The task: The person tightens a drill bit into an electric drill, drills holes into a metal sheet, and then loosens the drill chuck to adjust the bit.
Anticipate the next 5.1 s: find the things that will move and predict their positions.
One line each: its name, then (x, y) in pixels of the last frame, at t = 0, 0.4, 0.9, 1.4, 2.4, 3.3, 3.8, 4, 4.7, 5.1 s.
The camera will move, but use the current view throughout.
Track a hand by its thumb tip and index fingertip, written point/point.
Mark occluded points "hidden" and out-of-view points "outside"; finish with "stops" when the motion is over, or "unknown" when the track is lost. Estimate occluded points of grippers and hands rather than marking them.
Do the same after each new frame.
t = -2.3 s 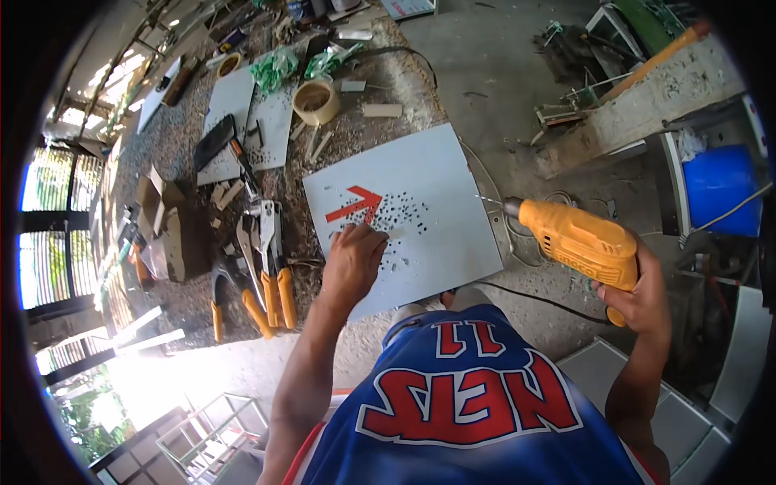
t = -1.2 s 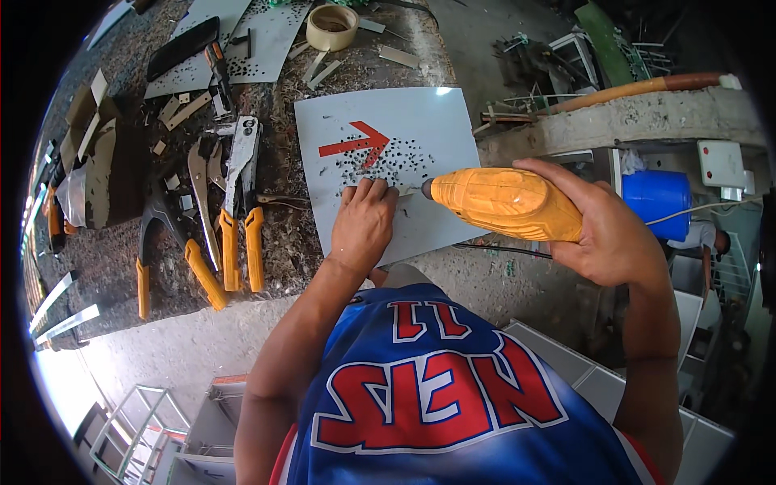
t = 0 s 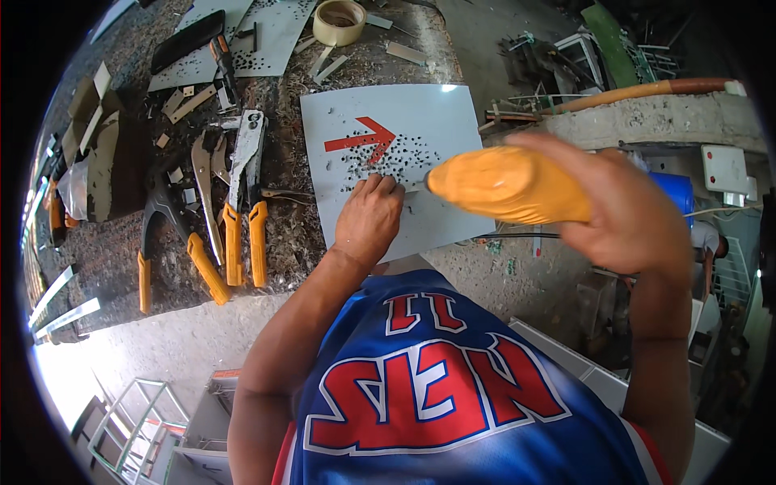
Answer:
yellow corded electric drill: (509, 186) (586, 184) (569, 207) (520, 200) (503, 196) (502, 193) (496, 206) (493, 206) (539, 187) (599, 196)
small flat metal strip: (410, 189) (392, 185) (405, 187) (403, 189) (403, 189) (404, 188) (403, 187) (403, 189) (372, 118) (356, 84)
left hand: (390, 206)/(397, 197) (371, 174)/(384, 167) (385, 186)/(382, 185) (385, 186)/(383, 188) (382, 191)/(386, 193) (385, 193)/(387, 195) (385, 194)/(387, 195) (385, 195)/(388, 196) (385, 190)/(388, 191) (338, 91)/(331, 89)
right hand: (581, 230)/(524, 145) (618, 233)/(620, 166) (605, 249)/(597, 180) (571, 242)/(537, 161) (563, 234)/(519, 152) (566, 231)/(522, 150) (564, 244)/(519, 168) (561, 239)/(510, 167) (608, 232)/(567, 136) (610, 244)/(612, 204)

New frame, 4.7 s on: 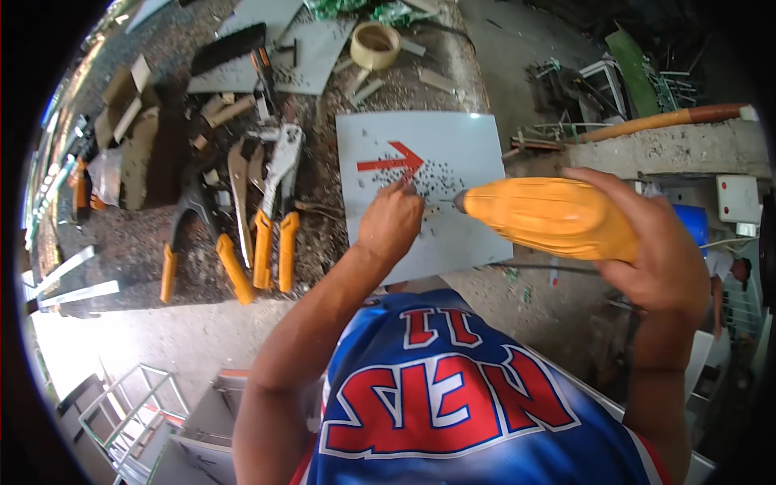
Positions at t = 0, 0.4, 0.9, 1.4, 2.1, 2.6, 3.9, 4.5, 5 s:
yellow corded electric drill: (548, 217) (620, 227) (608, 246) (578, 231) (526, 234) (517, 230) (562, 222) (588, 238) (546, 236)
small flat metal strip: (397, 145) (381, 112) (365, 98) stops
small flat metal strip: (438, 81) (438, 81) (430, 135) (420, 201) (423, 210) (425, 212) hidden (428, 219) (424, 213)
left hand: (408, 213)/(410, 214) (368, 116)/(361, 113) (400, 92)/(397, 88) (409, 202)/(401, 201) (409, 208)/(408, 209) (407, 211)/(410, 213) (407, 209)/(408, 208) (407, 221)/(411, 218) (408, 222)/(409, 216)
right hand: (611, 259)/(575, 170) (617, 271)/(621, 233) (604, 285)/(605, 253) (589, 271)/(591, 221) (568, 268)/(539, 193) (566, 263)/(536, 187) (616, 262)/(584, 178) (614, 279)/(604, 207) (582, 269)/(557, 195)

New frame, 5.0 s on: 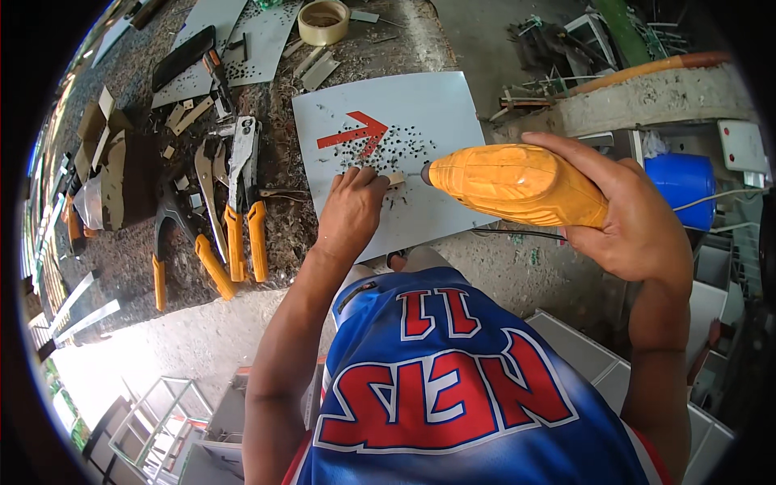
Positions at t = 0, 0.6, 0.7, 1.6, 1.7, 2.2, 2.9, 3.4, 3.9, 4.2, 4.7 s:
yellow corded electric drill: (515, 186) (477, 178) (473, 178) (442, 170) (438, 170) (564, 70) (458, 119) (458, 119) (458, 119) (458, 119) (450, 118)
small flat metal strip: (320, 72) (320, 72) (320, 72) (320, 72) (320, 72) (320, 72) (320, 72) (306, 71) (209, 142) (169, 186) (129, 245)
small flat metal strip: (395, 179) (397, 180) (397, 180) (403, 183) (400, 183) (394, 182) (305, 69) (297, 72) hidden hidden hidden
pair of narrow metal strips: (309, 62) (309, 62) (309, 62) (309, 62) (309, 62) (309, 62) (309, 62) (300, 65) (201, 142) (160, 190) (122, 254)
left hand: (382, 191)/(383, 185) (376, 197)/(385, 188) (377, 198)/(385, 189) (383, 201)/(390, 191) (379, 202)/(386, 192) (375, 197)/(382, 195) (316, 83)/(298, 66) (295, 84)/(285, 84) (215, 199)/(200, 202) (138, 274)/(136, 277) (127, 256)/(118, 260)
right hand: (574, 225)/(530, 137) (552, 215)/(500, 130) (550, 216)/(498, 130) (554, 212)/(481, 135) (549, 207)/(471, 135) (615, 126)/(606, 78) (463, 190)/(461, 184) (489, 196)/(481, 184) (492, 155)/(485, 143) (475, 149)/(472, 136) (442, 123)/(461, 83)

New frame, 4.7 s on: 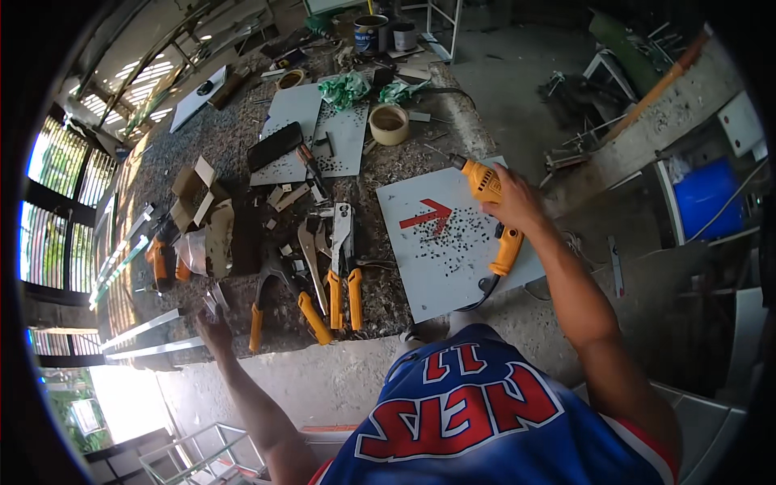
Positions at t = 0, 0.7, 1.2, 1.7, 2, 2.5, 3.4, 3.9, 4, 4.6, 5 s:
yellow corded electric drill: (495, 196) (416, 219) (422, 216) (425, 204) (423, 203) (417, 205) (417, 210) (410, 218) (412, 216) (419, 209) (432, 200)
roll of beige masking tape: (389, 124) (389, 124) (389, 124) (389, 124) (389, 124) (389, 124) (389, 124) (389, 124) (389, 124) (394, 86) (397, 134)
left hand: (216, 306)/(205, 308) (405, 200)/(393, 188) (422, 193)/(399, 187) (434, 199)/(402, 185) (432, 200)/(400, 186) (432, 204)/(397, 188) (427, 208)/(398, 193) (416, 209)/(388, 198) (418, 207)/(390, 196) (425, 203)/(393, 188) (439, 200)/(411, 183)
right hand: (489, 201)/(499, 165) (412, 248)/(400, 196) (438, 137)/(429, 124) (346, 191)/(333, 187) (319, 160)/(308, 157) (295, 211)/(283, 210) (376, 125)/(361, 112) (421, 144)/(410, 123) (405, 142)/(395, 122) (405, 108)/(405, 100) (340, 133)/(333, 124)

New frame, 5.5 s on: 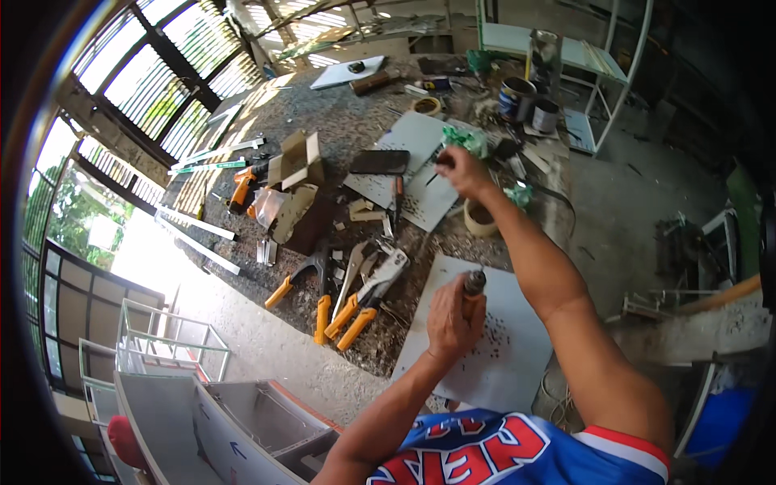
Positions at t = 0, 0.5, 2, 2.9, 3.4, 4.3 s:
yellow corded electric drill: (470, 301) (467, 309) (464, 316) (463, 316) (460, 309) (460, 308)
T-shaped metal chuck key: (439, 166) (532, 302) (498, 278) (505, 285) (501, 284) (499, 263)
left hand: (479, 298)/(465, 272) (482, 290)/(478, 265) (487, 283)/(490, 258) (482, 284)/(489, 261) (479, 283)/(473, 252) (475, 280)/(465, 257)
right hand: (434, 166)/(440, 161) (534, 285)/(529, 286) (501, 263)/(502, 276) (505, 278)/(510, 261) (515, 283)/(500, 274) (477, 261)/(474, 250)

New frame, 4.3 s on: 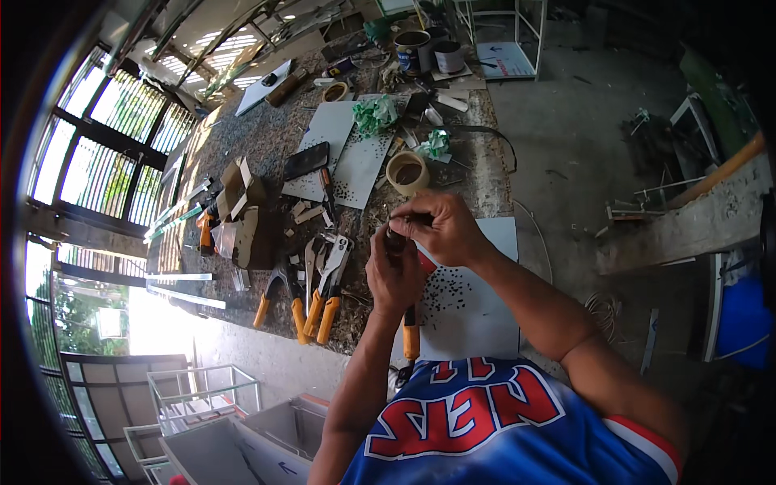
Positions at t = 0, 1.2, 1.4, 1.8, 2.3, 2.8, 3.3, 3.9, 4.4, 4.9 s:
T-shaped metal chuck key: (416, 219) (438, 232) (464, 223) (460, 235) (425, 230) (424, 232) (422, 237) (438, 214) (425, 225) (397, 229)
left hand: (410, 242)/(392, 224) (405, 244)/(394, 227) (406, 240)/(397, 227) (408, 240)/(399, 223) (405, 239)/(399, 223) (407, 246)/(392, 228) (404, 247)/(387, 228) (425, 244)/(406, 226) (385, 246)/(376, 238) (375, 251)/(372, 240)
right hand: (395, 225)/(391, 215) (443, 222)/(427, 218) (464, 215)/(454, 209) (455, 227)/(451, 230) (432, 224)/(427, 230) (426, 225)/(421, 235) (420, 233)/(419, 227) (418, 223)/(418, 218) (421, 217)/(414, 218) (396, 227)/(393, 239)

